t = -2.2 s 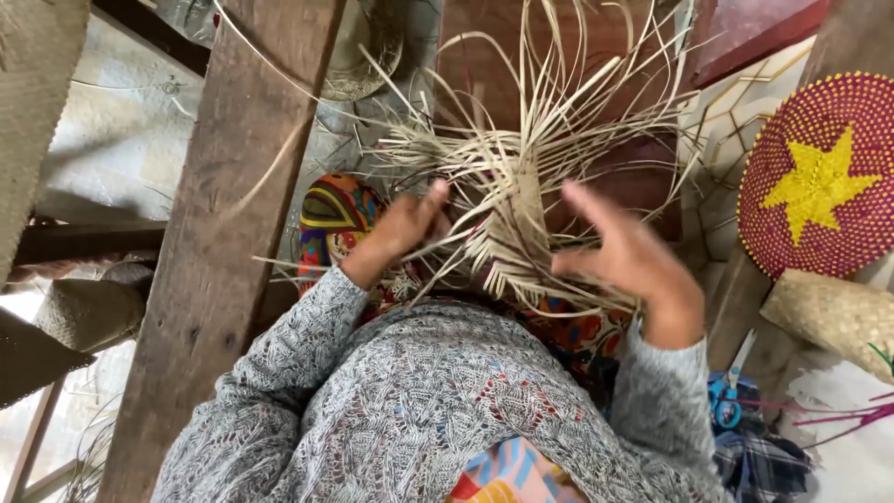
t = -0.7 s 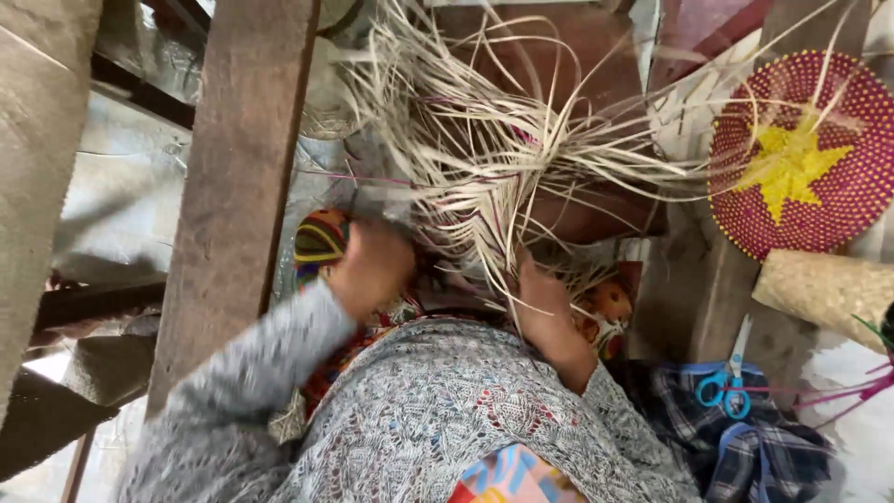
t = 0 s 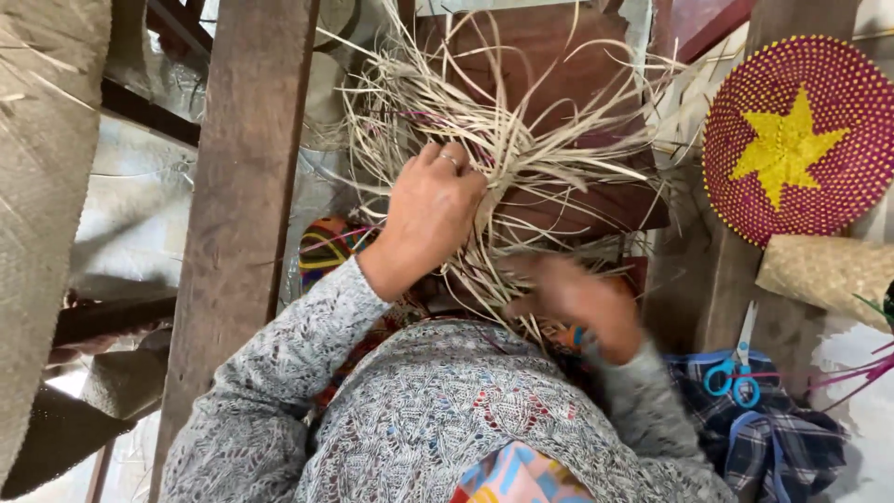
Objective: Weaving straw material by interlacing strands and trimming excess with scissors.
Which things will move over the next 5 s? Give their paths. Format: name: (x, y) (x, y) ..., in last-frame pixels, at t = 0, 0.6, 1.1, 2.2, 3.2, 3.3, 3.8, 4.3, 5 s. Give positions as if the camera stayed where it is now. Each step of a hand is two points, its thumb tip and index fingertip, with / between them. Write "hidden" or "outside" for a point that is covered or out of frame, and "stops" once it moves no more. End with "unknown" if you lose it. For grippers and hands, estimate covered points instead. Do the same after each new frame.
partly woven straw piece with loose cream and purple strands: (483, 198) (478, 192) (473, 193) (467, 199) (464, 202) (464, 202) (458, 202) (458, 210) (456, 217)
left hand: (483, 182)/(474, 195) (460, 187)/(458, 197) (452, 176)/(459, 185) (448, 195)/(448, 201) (449, 195)/(444, 197) (451, 201)/(444, 202) (448, 197)/(443, 205) (448, 203)/(447, 206) (445, 212)/(440, 216)
right hand: (506, 310)/(503, 264) (495, 175)/(492, 172) (492, 182)/(482, 156) (469, 183)/(470, 178) (461, 171)/(467, 170) (459, 175)/(466, 170) (452, 245)/(458, 240) (456, 223)/(465, 221) (456, 237)/(456, 229)

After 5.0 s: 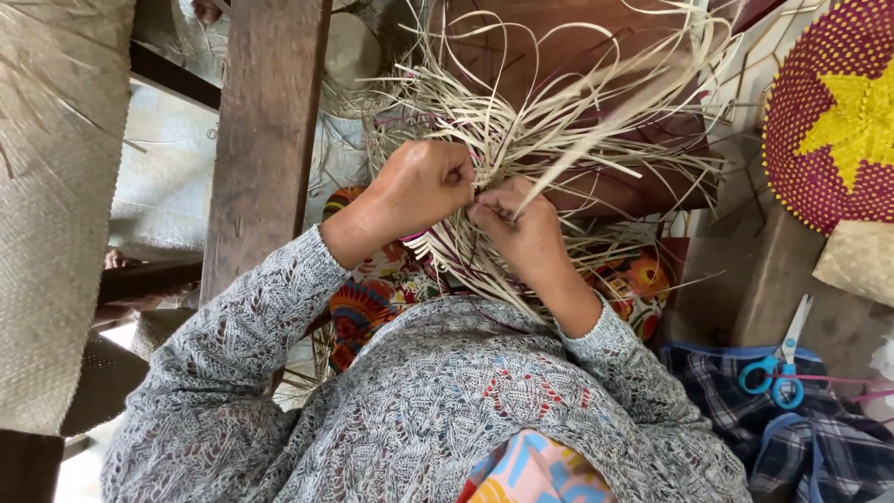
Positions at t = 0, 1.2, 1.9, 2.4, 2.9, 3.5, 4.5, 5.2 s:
partly woven straw piece with loose cream and purple strands: (479, 193) (478, 184) (484, 189) (484, 186) (533, 194) (517, 197) (470, 187) (470, 193)
left hand: (468, 187)/(462, 191) (471, 179)/(462, 184) (474, 182)/(456, 184) (470, 189)/(462, 191) (529, 193)/(534, 189) (526, 188)/(512, 185) (455, 176)/(454, 171) (462, 180)/(441, 182)
right hand: (478, 214)/(479, 205) (485, 149)/(482, 148) (503, 192)/(502, 194) (492, 166)/(486, 162) (538, 186)/(549, 175) (508, 221)/(513, 213) (493, 163)/(497, 150) (465, 160)/(475, 143)

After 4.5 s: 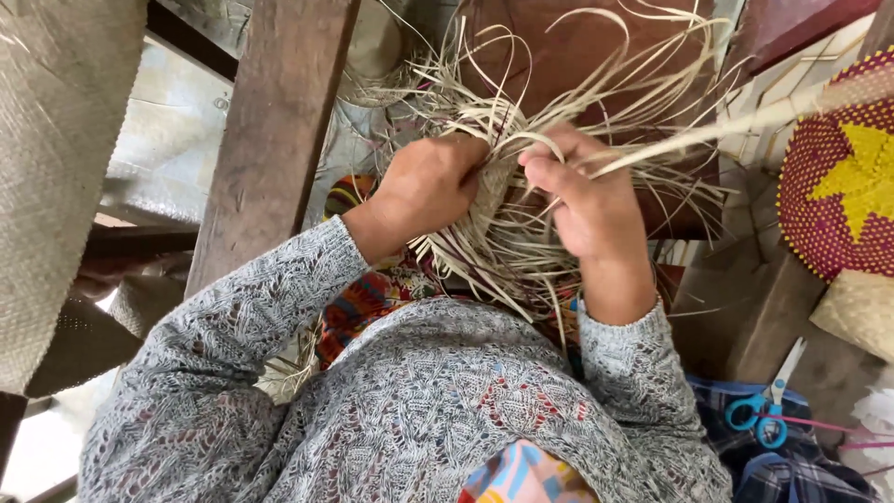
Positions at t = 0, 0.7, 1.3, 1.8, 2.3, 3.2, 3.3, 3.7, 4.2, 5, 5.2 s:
partly woven straw piece with loose cream and purple strands: (490, 189) (488, 195) (493, 194) (489, 193) (488, 187) (480, 181) (483, 178) stops
left hand: (475, 176)/(474, 171) (480, 182)/(458, 181) (481, 183)/(472, 187) (480, 175)/(470, 175) (468, 170)/(439, 176) (391, 14)/(411, 27) outside (456, 160)/(446, 157) (450, 153)/(436, 173) (335, 210)/(340, 180) (416, 179)/(396, 139)
right hand: (519, 168)/(524, 156) (489, 161)/(502, 146) (513, 163)/(519, 158) (501, 202)/(508, 192) (733, 134)/(797, 92) (463, 238)/(479, 246) (464, 238)/(478, 241) (459, 232)/(479, 222) (463, 225)/(463, 205) (445, 290)/(491, 223) (447, 290)/(483, 239)

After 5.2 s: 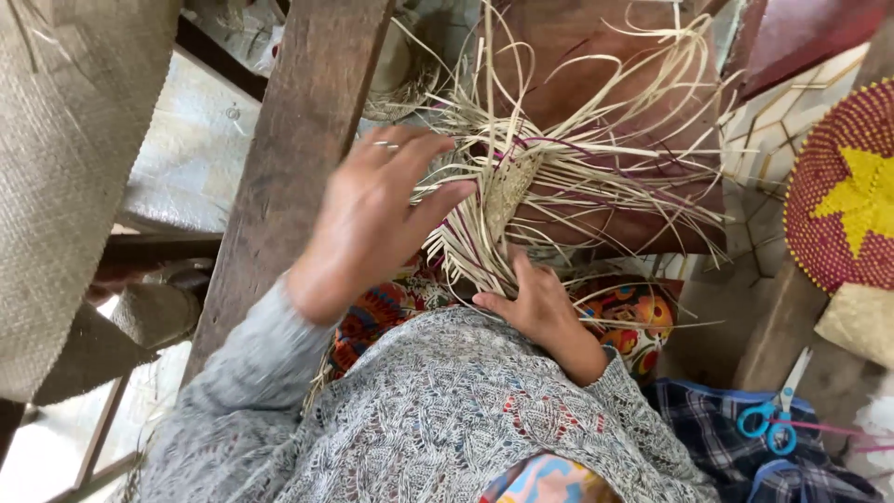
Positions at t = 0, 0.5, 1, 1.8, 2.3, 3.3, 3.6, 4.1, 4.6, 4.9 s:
partly woven straw piece with loose cream and purple strands: (506, 182) (506, 188) (507, 201) (514, 209) (512, 209) (502, 213) (503, 211) (521, 208) (505, 209) (496, 204)
left hand: (467, 185)/(448, 147) (491, 186)/(483, 182) (497, 201)/(493, 198) (494, 188)/(470, 220) (488, 186)/(466, 220) (500, 208)/(493, 205) (489, 201)/(481, 196) (494, 206)/(493, 171) (480, 237)/(461, 248) (472, 183)/(468, 181)
right hand: (472, 295)/(504, 246) (498, 294)/(506, 264) (530, 321)/(540, 252) (507, 254)/(512, 235) (482, 270)/(482, 245) (496, 209)/(500, 203) (488, 197)/(500, 188) (430, 248)/(432, 256) (501, 184)/(499, 177) (491, 193)/(489, 185)

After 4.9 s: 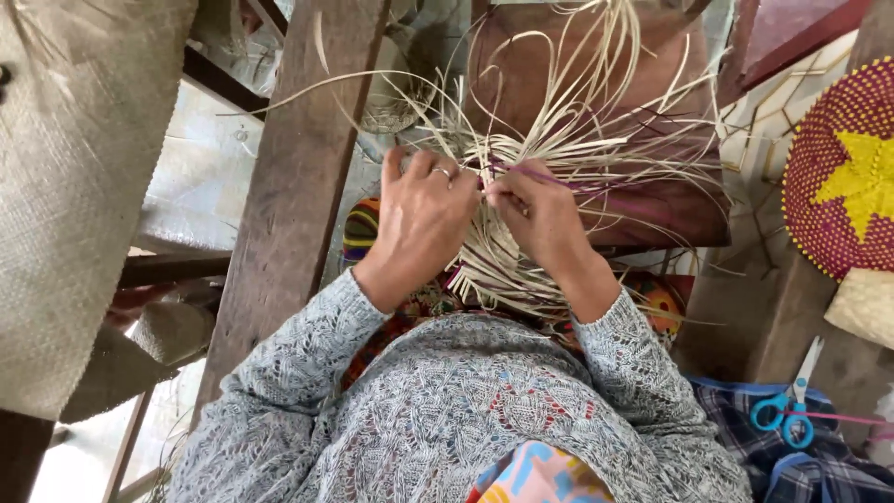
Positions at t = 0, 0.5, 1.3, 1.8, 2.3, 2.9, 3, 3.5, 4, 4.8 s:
partly woven straw piece with loose cream and purple strands: (492, 210) (493, 215) (502, 213) (498, 237) (496, 240) (497, 241) (496, 241) (498, 242) (497, 241) (499, 232)
left hand: (467, 190)/(463, 189) (394, 172)/(408, 173) (477, 218)/(481, 220) (483, 237)/(492, 238) (478, 247)/(473, 252) (467, 243)/(463, 240) (466, 246)/(455, 241) (471, 247)/(459, 239) (473, 239)/(472, 243) (473, 235)/(472, 239)
right hand: (487, 199)/(484, 192) (494, 199)/(494, 198) (492, 239)/(497, 254) (530, 203)/(507, 235) (491, 235)/(495, 230) (496, 239)/(471, 177) (493, 240)/(466, 177) (492, 231)/(479, 184) (500, 227)/(475, 165) (490, 228)/(490, 259)

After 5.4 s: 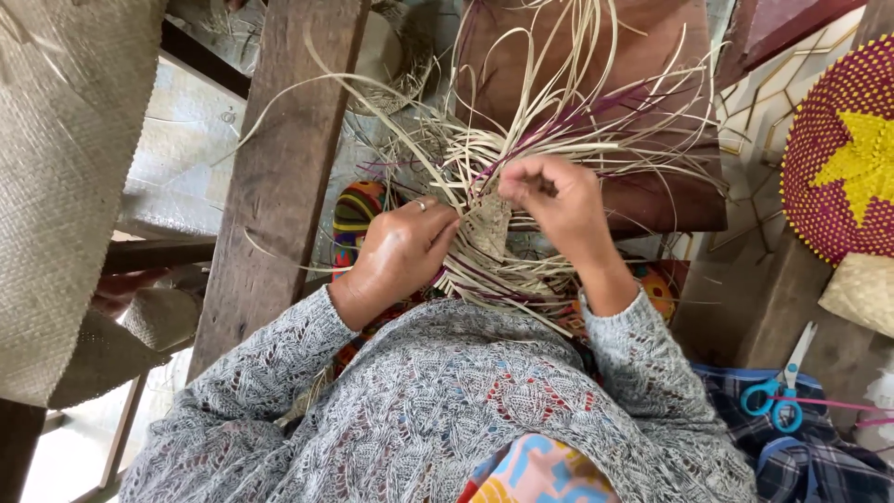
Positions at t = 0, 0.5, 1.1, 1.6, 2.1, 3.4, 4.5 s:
right hand: (493, 187)/(494, 177) (480, 207)/(456, 139) (475, 211)/(453, 155) (471, 210)/(448, 156) (473, 203)/(456, 174) (495, 210)/(455, 148) (476, 214)/(449, 171)

